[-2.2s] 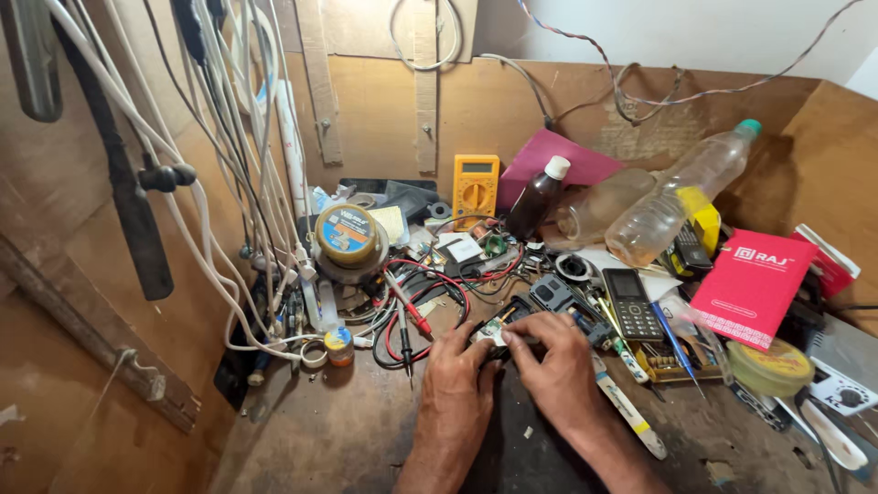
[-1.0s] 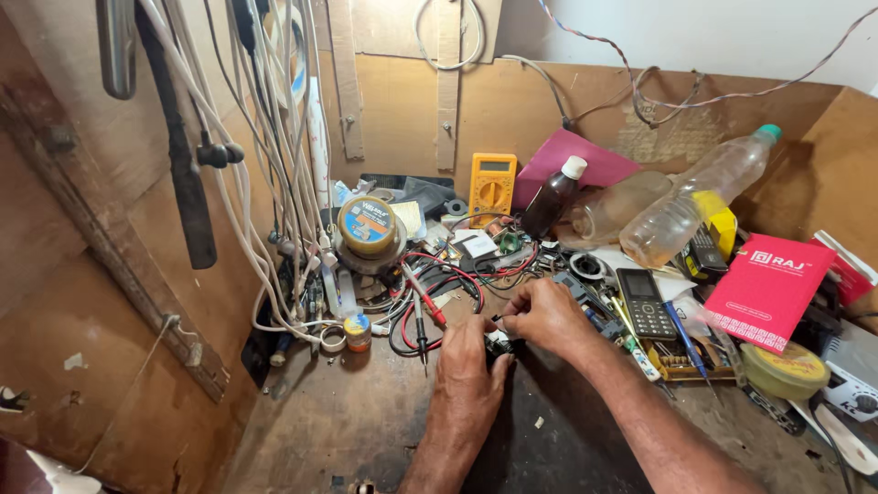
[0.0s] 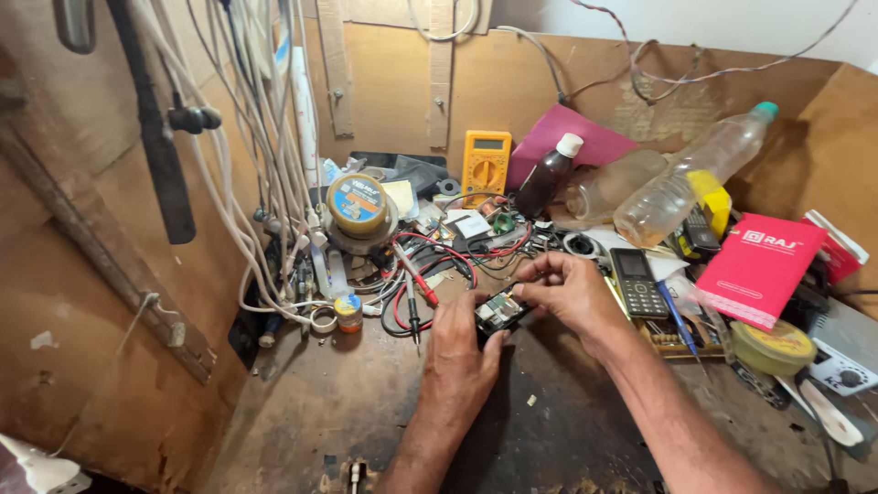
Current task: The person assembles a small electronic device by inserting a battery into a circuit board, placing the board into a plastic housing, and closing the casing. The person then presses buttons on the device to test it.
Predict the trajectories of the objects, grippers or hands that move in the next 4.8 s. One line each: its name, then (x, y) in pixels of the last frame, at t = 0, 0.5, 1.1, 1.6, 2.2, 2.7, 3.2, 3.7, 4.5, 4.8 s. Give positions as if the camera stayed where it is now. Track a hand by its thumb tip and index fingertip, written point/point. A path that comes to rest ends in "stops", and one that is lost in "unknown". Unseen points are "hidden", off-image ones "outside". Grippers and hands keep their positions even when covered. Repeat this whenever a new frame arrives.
opened phone body with circuit board: (501, 312) (518, 317) (519, 308) stops
tiny phone component: hidden (535, 317) (531, 325) (529, 332) (526, 326) (516, 315) (517, 322) (520, 323) (515, 318) (522, 322)
left hand: (503, 334)/(482, 299) (508, 332)/(499, 291) (525, 333)/(531, 315) (521, 333)/(526, 327) (519, 324)/(520, 328) (508, 315)/(508, 321) (504, 321)/(504, 305) (512, 327)/(502, 302) (507, 322)/(504, 307) (516, 323)/(511, 304)
right hand: (518, 290)/(518, 280) (540, 318)/(531, 309) (544, 323)/(527, 315) (541, 331)/(520, 328) (541, 324)/(520, 325) (522, 326)/(521, 329) (529, 320)/(525, 326) (534, 323)/(527, 328) (527, 322)/(522, 320) (522, 329)/(520, 332)

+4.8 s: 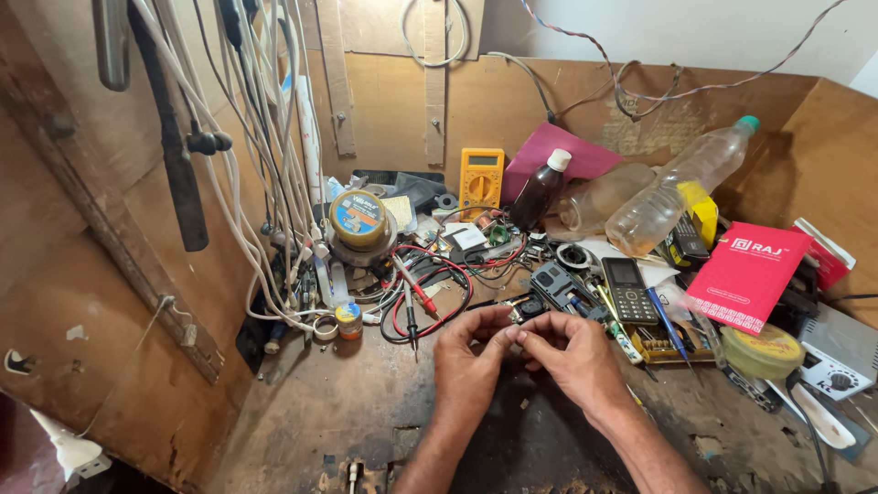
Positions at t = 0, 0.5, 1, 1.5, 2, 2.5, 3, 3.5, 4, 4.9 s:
left hand: (512, 328)/(508, 310) (502, 325)/(498, 308) (504, 326)/(495, 309) (504, 327)/(491, 310) (502, 328)/(487, 293) (504, 328)/(487, 306) (500, 322)/(480, 305) (499, 324)/(483, 307) (502, 324)/(486, 308) (494, 323)/(482, 305)
right hand: (519, 334)/(517, 337) (519, 333)/(515, 338) (519, 334)/(512, 338) (519, 334)/(512, 339) (519, 329)/(513, 333) (514, 335)/(511, 341) (529, 330)/(524, 334) (577, 305)/(580, 303) (569, 276)/(573, 274) (589, 275)/(583, 262)

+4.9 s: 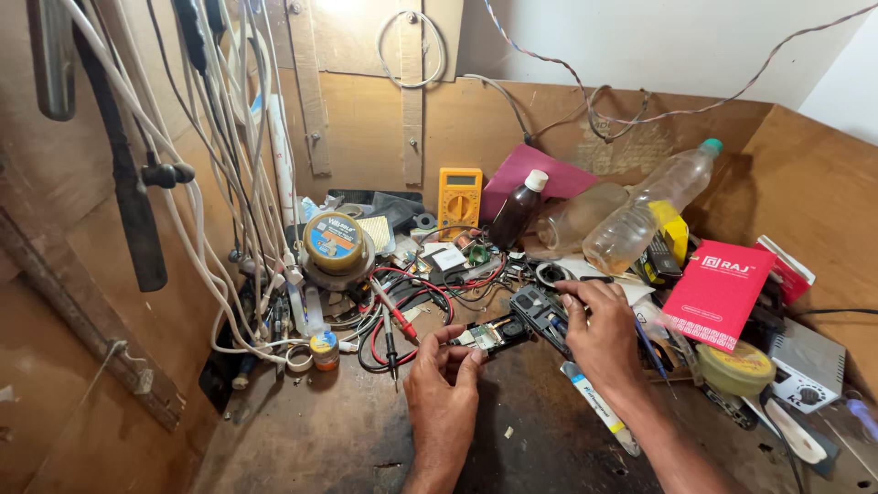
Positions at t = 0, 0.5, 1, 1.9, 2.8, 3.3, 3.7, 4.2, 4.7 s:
opened phone body with circuit board: (491, 336) (469, 343) (484, 344) (487, 351) (497, 359) (492, 360) (488, 357) stops
left hand: (475, 352)/(462, 333) (472, 348)/(456, 322) (458, 341)/(443, 302) (483, 368)/(456, 323) (480, 364)/(467, 331) stops
right hand: (568, 299)/(561, 285) (493, 365)/(483, 342) (523, 326)/(516, 326) (545, 330)/(541, 324) (514, 327)/(512, 321) (508, 339)/(511, 335) (503, 346)/(509, 340) (505, 340)/(507, 335) (501, 342)/(502, 335)

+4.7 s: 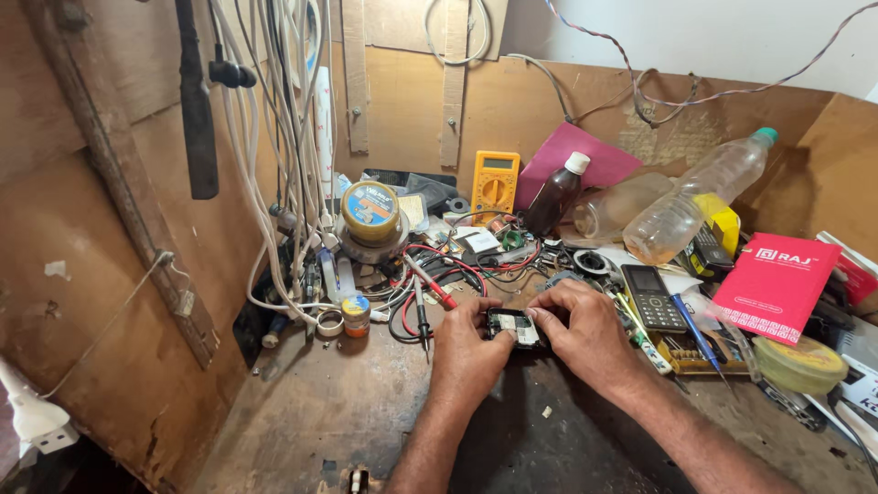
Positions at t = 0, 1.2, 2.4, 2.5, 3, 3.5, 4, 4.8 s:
right hand: (535, 313)/(537, 307) (528, 322)/(530, 316) (552, 321)/(551, 301) (554, 326)/(548, 304) (540, 347)/(535, 320) (537, 357)/(531, 330) (550, 350)/(537, 321) (576, 332)/(586, 311)

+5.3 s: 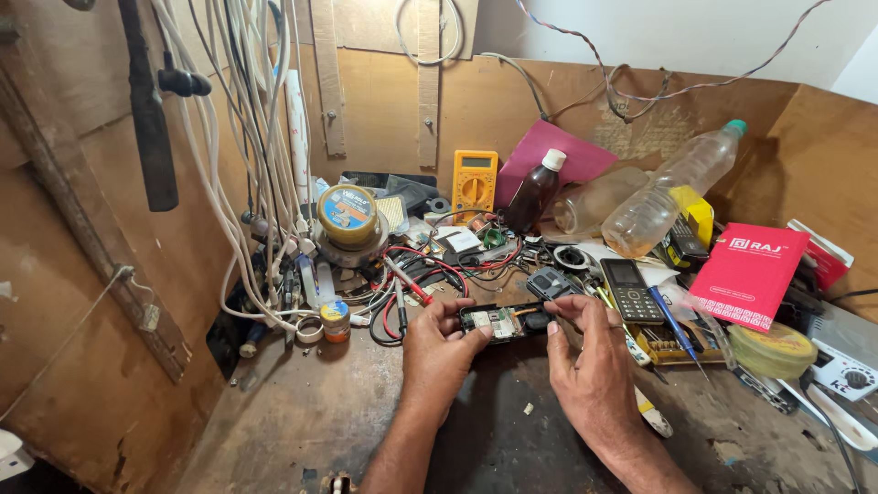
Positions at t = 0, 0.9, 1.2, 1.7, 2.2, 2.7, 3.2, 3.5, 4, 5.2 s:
opened phone body with circuit board: (505, 322) (509, 327) (510, 330) (505, 316) (492, 310) (487, 310) (489, 312) (489, 313) (487, 313) (477, 310)
gray plastic phone housing: (556, 287) (556, 287) (556, 287) (556, 287) (556, 287) (556, 287) (556, 287) (568, 292) (561, 279) (482, 293)
left hand: (487, 330)/(473, 303) (497, 344)/(489, 306) (492, 342)/(492, 322) (486, 326)/(485, 304) (484, 324)/(483, 299) (479, 326)/(476, 295) (479, 317)/(480, 294) (466, 295)/(475, 298) (454, 289)/(478, 296) (432, 282)/(470, 288)
right hand: (553, 328)/(563, 308) (549, 330)/(561, 286) (547, 332)/(559, 287) (559, 324)/(573, 290) (556, 325)/(568, 298) (614, 305)/(626, 283) (575, 308)/(602, 292) (562, 328)/(597, 299) (554, 316)/(595, 303) (468, 329)/(509, 323)

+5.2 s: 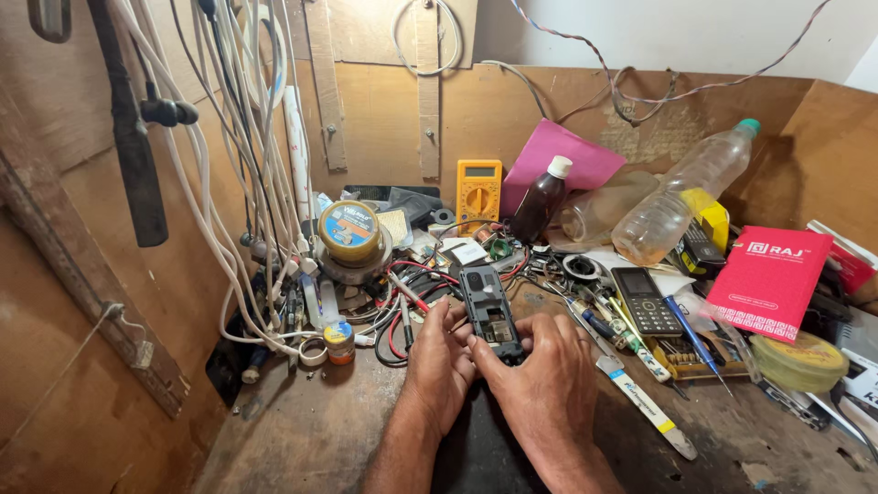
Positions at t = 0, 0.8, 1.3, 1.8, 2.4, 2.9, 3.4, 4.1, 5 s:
left hand: (441, 299)/(479, 302) (437, 298)/(476, 299) (440, 295)/(476, 295) (441, 295)/(480, 294) (443, 296)/(477, 294) (451, 296)/(480, 295) (480, 312)/(488, 292) (462, 308)/(486, 294) (494, 343)/(485, 294)
right hand: (479, 346)/(520, 339) (481, 352)/(524, 346) (480, 352)/(524, 347) (483, 350)/(525, 346) (483, 351)/(526, 347) (477, 350)/(526, 339) (511, 342)/(514, 322) (511, 346)/(501, 319) (515, 331)/(508, 324)

